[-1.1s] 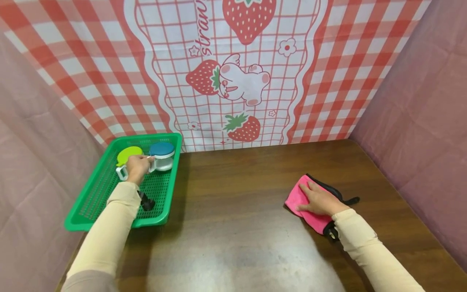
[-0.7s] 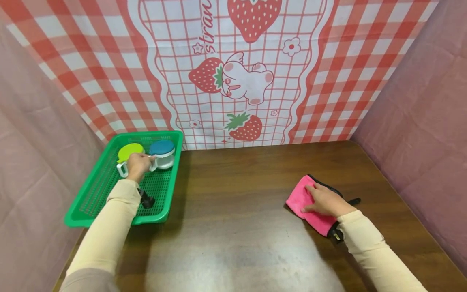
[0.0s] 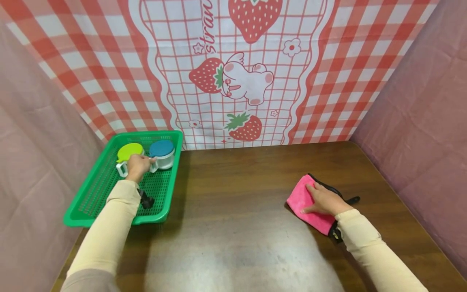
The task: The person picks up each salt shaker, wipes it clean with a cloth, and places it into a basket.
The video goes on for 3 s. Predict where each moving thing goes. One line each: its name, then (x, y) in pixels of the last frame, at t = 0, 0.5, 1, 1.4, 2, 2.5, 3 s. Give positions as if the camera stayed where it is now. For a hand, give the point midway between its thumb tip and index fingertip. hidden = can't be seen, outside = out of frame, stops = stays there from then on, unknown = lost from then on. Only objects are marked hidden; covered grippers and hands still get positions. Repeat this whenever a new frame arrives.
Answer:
left hand: (159, 160) (159, 162) (158, 163) (157, 163) (154, 160) (155, 157) (154, 147)

